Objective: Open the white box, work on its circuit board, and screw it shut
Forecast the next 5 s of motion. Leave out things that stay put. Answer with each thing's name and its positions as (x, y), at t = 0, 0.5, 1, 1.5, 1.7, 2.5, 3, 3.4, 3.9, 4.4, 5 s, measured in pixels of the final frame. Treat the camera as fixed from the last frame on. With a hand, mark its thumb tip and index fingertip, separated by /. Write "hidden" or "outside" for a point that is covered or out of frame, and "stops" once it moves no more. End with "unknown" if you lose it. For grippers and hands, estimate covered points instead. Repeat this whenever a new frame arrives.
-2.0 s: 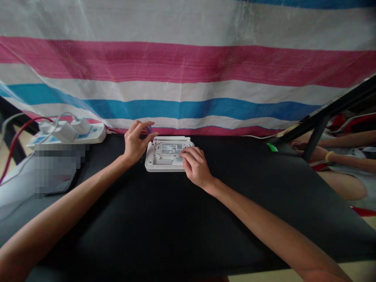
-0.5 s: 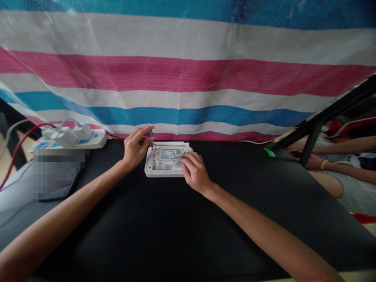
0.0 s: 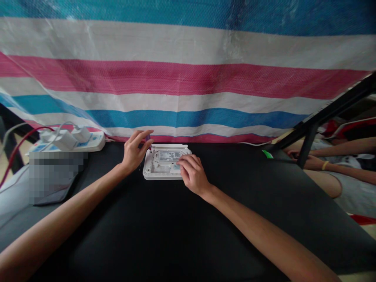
screwdriver shaft with red collar: (150, 148) (150, 148) (150, 149) (152, 148) (150, 148) (151, 149) (151, 149) (150, 149) (150, 149) (151, 149) (167, 153)
left hand: (151, 139)/(153, 131) (149, 139)/(153, 130) (150, 139)/(153, 129) (151, 139)/(153, 130) (151, 139)/(153, 131) (153, 141)/(154, 130) (153, 141)/(154, 130) (154, 141)/(155, 132) (153, 141)/(157, 131) (153, 142)/(155, 130) (163, 144)/(155, 138)

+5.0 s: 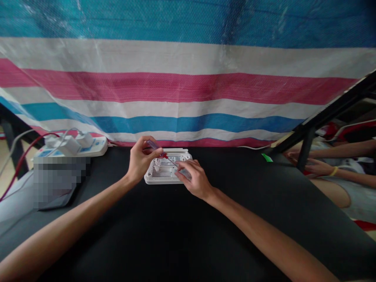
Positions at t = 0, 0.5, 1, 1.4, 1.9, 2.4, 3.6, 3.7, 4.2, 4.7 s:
blue screwdriver handle: (153, 146) (167, 160) (171, 160) (163, 155) (164, 158) (165, 162) (170, 165) stops
screwdriver shaft with red collar: (167, 158) (183, 161) (185, 159) (201, 152) (188, 155) (192, 157) (183, 166) stops
left hand: (164, 149)/(156, 143) (172, 160)/(170, 162) (175, 162)/(170, 168) (169, 156)/(167, 159) (169, 160)/(170, 160) (169, 162)/(169, 161) (171, 167)/(172, 165) (171, 167)/(172, 165) (170, 166)/(173, 164) (169, 164)/(173, 162)
right hand: (176, 172)/(173, 166) (184, 161)/(182, 160) (187, 158)/(183, 158) (204, 145)/(200, 151) (190, 157)/(183, 158) (189, 159)/(189, 163) (182, 167)/(185, 169) (182, 166)/(184, 167) (184, 164)/(182, 166) (183, 164)/(182, 169)

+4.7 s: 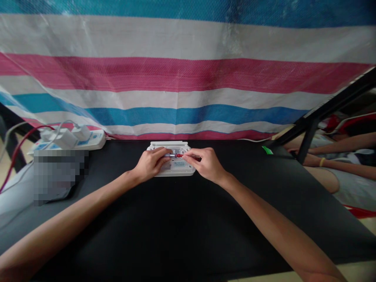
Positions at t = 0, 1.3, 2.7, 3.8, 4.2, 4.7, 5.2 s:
blue screwdriver handle: (170, 156) (170, 159) (179, 152) hidden hidden (230, 155) (229, 155)
screwdriver shaft with red collar: (181, 156) (180, 158) (196, 146) (199, 157) (198, 162) stops
left hand: (169, 157)/(173, 154) (168, 159)/(173, 158) (176, 153)/(173, 144) (186, 176)/(188, 150) stops
right hand: (183, 156)/(181, 161) (181, 158)/(181, 165) (186, 149)/(185, 148) (203, 156)/(205, 162) (204, 160)/(204, 167) (204, 161)/(201, 163) (202, 161)/(201, 163)

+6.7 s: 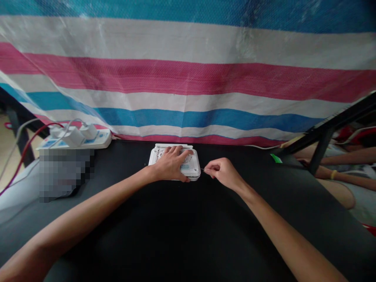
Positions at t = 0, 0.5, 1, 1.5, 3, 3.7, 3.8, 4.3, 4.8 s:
white box cover: (175, 163) (175, 163) (174, 162) (176, 159) (176, 136) (176, 144) (175, 144) (179, 144) (179, 144)
blue screwdriver handle: (227, 179) (221, 187) hidden hidden (216, 186) stops
screwdriver shaft with red collar: (203, 169) (205, 167) (200, 172) hidden (211, 170) stops
left hand: (189, 181)/(193, 153) (189, 182)/(192, 154) (189, 181)/(191, 153) (177, 177)/(187, 148) (162, 132)/(163, 129) (162, 133)/(169, 131) (161, 132)/(171, 130) (180, 149)/(179, 128) (177, 146)/(178, 129)
right hand: (204, 169)/(205, 174) (202, 163)/(202, 167) (202, 172)/(203, 178) (204, 169)/(206, 173) (195, 137)/(197, 142) (200, 141)/(195, 135) (197, 140)/(192, 134) (187, 137)/(185, 135) (185, 137)/(181, 136)

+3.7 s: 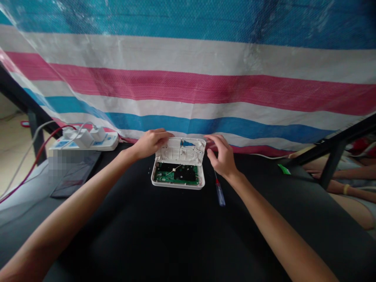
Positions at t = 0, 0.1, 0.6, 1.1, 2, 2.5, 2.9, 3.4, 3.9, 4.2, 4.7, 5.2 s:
white box cover: (180, 150) (180, 151) (184, 151) (183, 151) (182, 151) (182, 152) (183, 152) (183, 152) (182, 148) (182, 136) (181, 140) (180, 143)
left hand: (167, 139)/(175, 138) (166, 139)/(176, 136) (184, 156)/(184, 135) (181, 153)/(183, 136) (182, 153)/(182, 137) (182, 154)/(182, 137) (183, 154)/(183, 137) (182, 153)/(182, 137) (180, 149)/(181, 132) (181, 150)/(183, 136) (184, 204)/(196, 183) (178, 163)/(181, 160)
right hand: (204, 149)/(200, 142) (201, 148)/(197, 142) (192, 144)/(190, 142) (190, 145)/(186, 143) (190, 145)/(186, 144) (192, 146)/(187, 144) (192, 146)/(188, 145) (196, 147)/(190, 146) (199, 148)/(202, 138) (199, 140)/(199, 141) (196, 142)/(198, 144) (201, 148)/(199, 151)

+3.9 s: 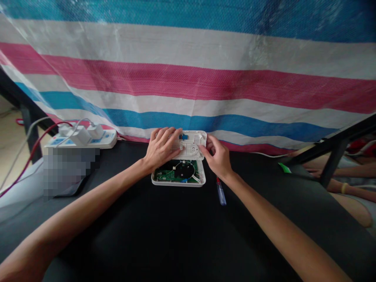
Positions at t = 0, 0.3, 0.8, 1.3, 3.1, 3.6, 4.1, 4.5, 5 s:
white box cover: (183, 146) (183, 134) (181, 138) stops
left hand: (181, 147)/(182, 130) (181, 148)/(184, 133) (185, 203)/(196, 181) (179, 161)/(181, 159) (179, 165)/(180, 164) (179, 163)/(181, 161) (178, 159)/(181, 161) (177, 164)/(177, 155) (171, 191)/(180, 159)
right hand: (200, 146)/(203, 136) (200, 138)/(200, 139) (197, 140)/(199, 142) (202, 146)/(200, 149) (184, 175)/(178, 174) unknown

